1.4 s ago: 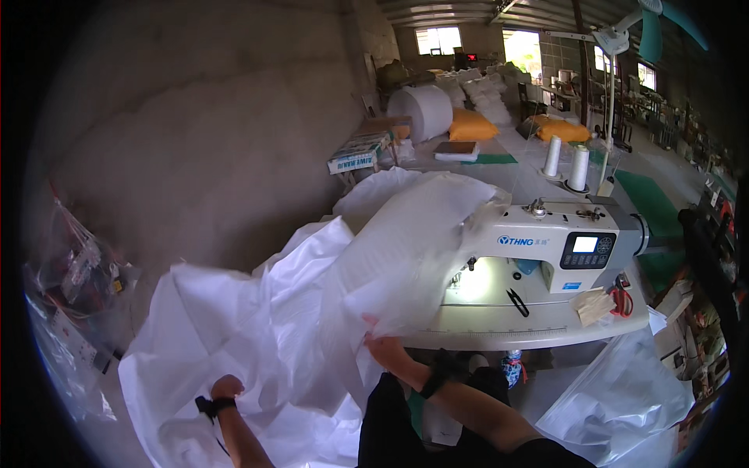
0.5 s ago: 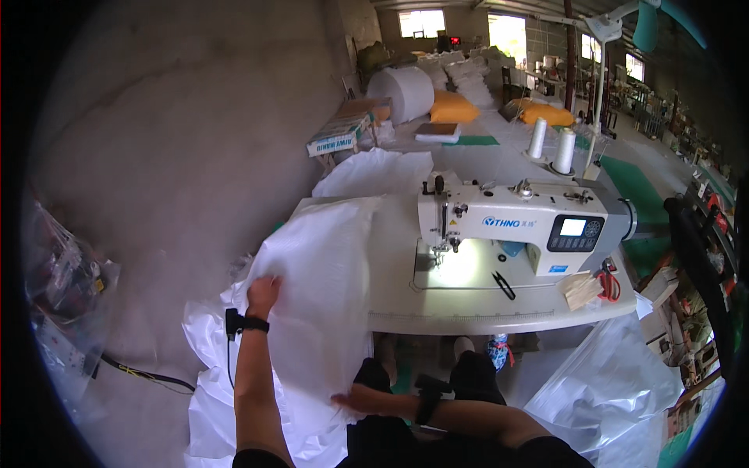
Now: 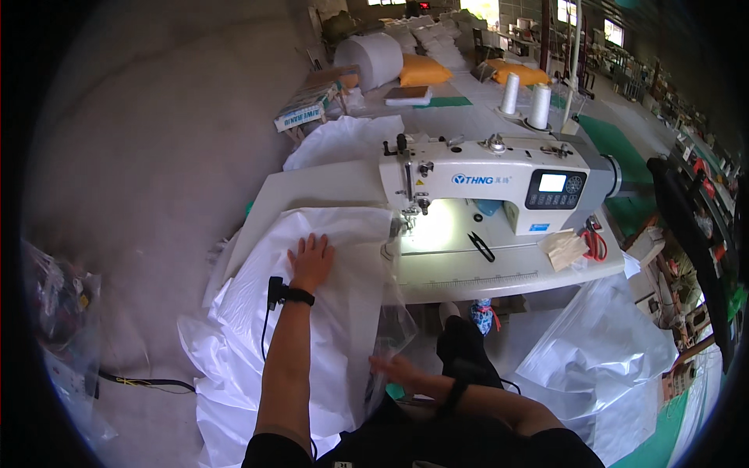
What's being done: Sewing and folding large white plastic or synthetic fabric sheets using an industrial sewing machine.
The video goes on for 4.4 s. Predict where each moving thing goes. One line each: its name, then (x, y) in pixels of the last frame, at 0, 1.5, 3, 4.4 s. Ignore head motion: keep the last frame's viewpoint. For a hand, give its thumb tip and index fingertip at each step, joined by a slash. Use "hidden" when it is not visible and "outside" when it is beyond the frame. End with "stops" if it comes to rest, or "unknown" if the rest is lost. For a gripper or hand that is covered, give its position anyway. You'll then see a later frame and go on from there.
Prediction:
large white woven fabric sheet: (307, 328) (300, 356) (286, 297) (317, 287)
translucent plastic sheet: (597, 357) (597, 357) (597, 357) (615, 394)
left hand: (336, 251)/(325, 235) (285, 264)/(286, 253) (378, 233)/(369, 219) (369, 242)/(357, 226)
right hand: (371, 368)/(367, 374) (381, 379)/(376, 374) (375, 418)/(371, 406) (638, 429)/(640, 422)

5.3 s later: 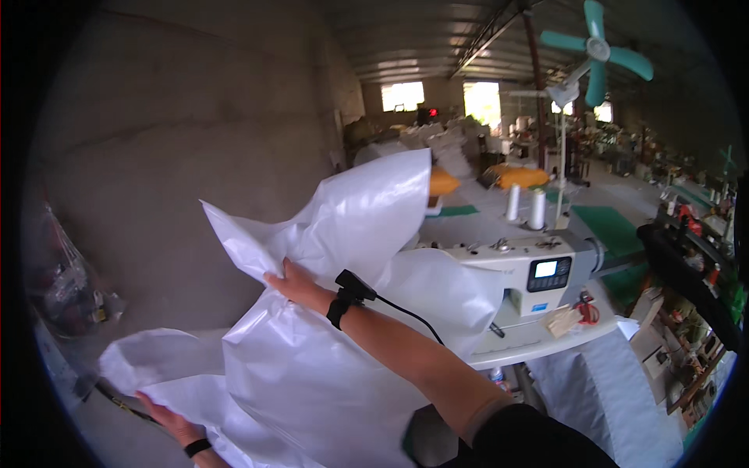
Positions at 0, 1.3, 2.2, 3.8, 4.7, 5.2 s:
large white woven fabric sheet: (205, 404) (355, 318) (336, 399) (370, 322) hidden hidden
left hand: (149, 395)/(144, 380) (343, 308)/(334, 298) (401, 354)/(387, 336) (367, 294)/(362, 290) (381, 318)/(375, 311) (376, 318)/(369, 310)
right hand: (273, 273)/(280, 265) (406, 402)/(409, 402) (408, 457)/(404, 466) (391, 386)/(383, 391) (607, 453)/(621, 443) (612, 449)/(619, 443)

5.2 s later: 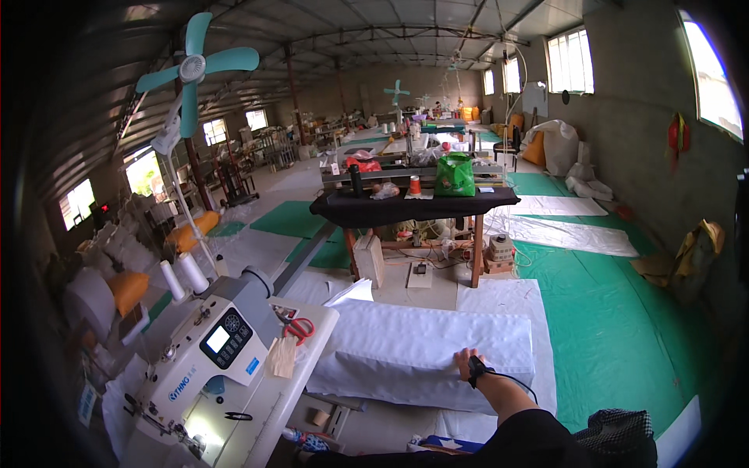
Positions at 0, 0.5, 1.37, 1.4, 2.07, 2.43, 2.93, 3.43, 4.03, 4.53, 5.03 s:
right hand: (459, 365)/(458, 356) (461, 367)/(458, 355) (459, 365)/(458, 356) (460, 365)/(458, 356) (458, 362)/(458, 357) (458, 363)/(458, 357) (429, 332)/(428, 331) (311, 296)/(301, 285) (296, 395)/(292, 392) (299, 389)/(293, 384) (287, 385)/(282, 380)

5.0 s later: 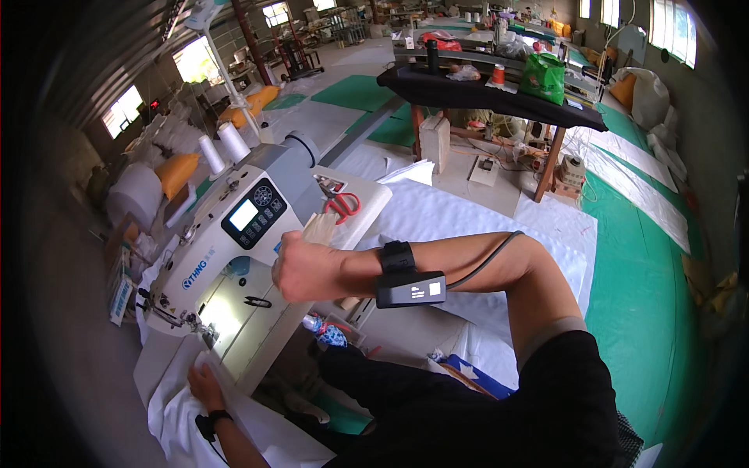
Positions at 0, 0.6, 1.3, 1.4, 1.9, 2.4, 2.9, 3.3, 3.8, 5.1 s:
large white woven fabric sheet: (217, 424) (218, 420) (218, 421) (219, 420) (217, 410) (196, 358) (225, 425) (215, 447) outside outside
left hand: (203, 366)/(192, 367) (203, 366)/(191, 366) (204, 366)/(192, 366) (203, 365)/(192, 366) (203, 365)/(191, 367) (206, 364)/(194, 365) (203, 365)/(192, 367) (206, 365)/(200, 367) (124, 363)/(129, 353) (151, 420)/(139, 406)
right hand: (310, 276)/(306, 269) (297, 285)/(293, 273) (289, 243)/(282, 236) (286, 234)/(283, 231) (294, 224)/(289, 228) (316, 264)/(314, 268) (278, 193)/(274, 200) (247, 201)/(242, 207) (286, 345)/(286, 352) outside

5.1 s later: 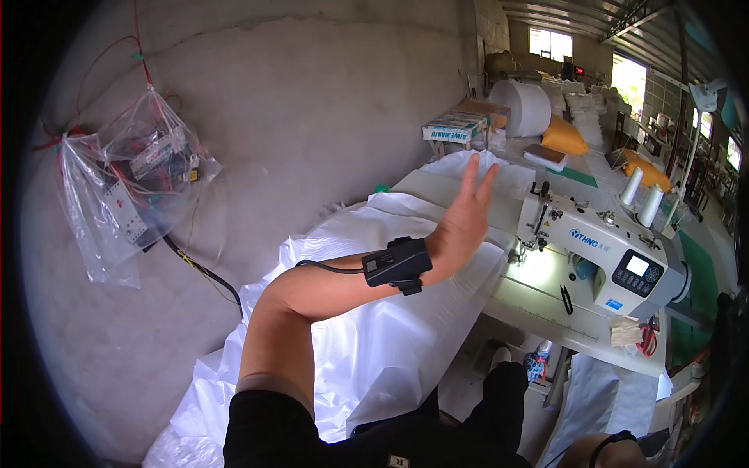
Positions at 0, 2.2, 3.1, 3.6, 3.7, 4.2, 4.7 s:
left hand: (457, 222)/(464, 206) (544, 359)/(558, 349) (442, 247)/(441, 247) (453, 256)/(452, 251) (467, 254)/(464, 249) (503, 277)/(497, 272) (475, 287)/(470, 280)

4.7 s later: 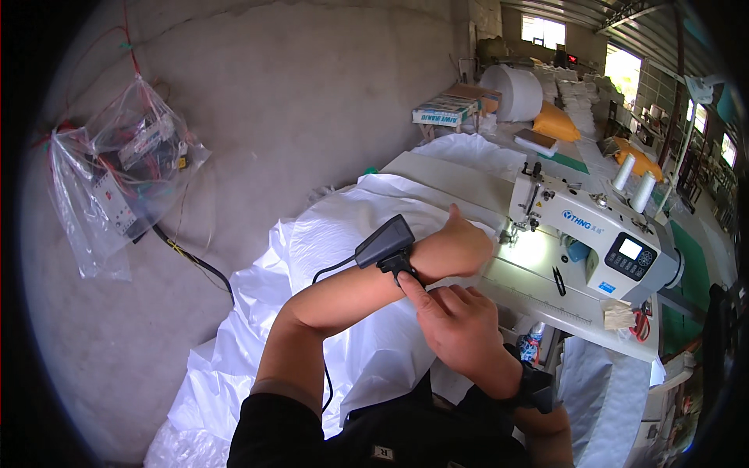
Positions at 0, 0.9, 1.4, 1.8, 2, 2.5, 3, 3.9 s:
left hand: (468, 266)/(462, 259) (490, 221)/(510, 203) (588, 328)/(603, 318) (617, 367)/(642, 347) (622, 368)/(654, 344) (634, 380)/(664, 372) (633, 386)/(660, 384) (624, 379)/(652, 374)
right hand: (432, 308)/(411, 279) (482, 266)/(475, 252) (673, 217)/(676, 205) (636, 253)/(640, 249) (611, 282)/(614, 281) (613, 284)/(618, 282) (620, 273)/(625, 270) (609, 265)/(614, 264)

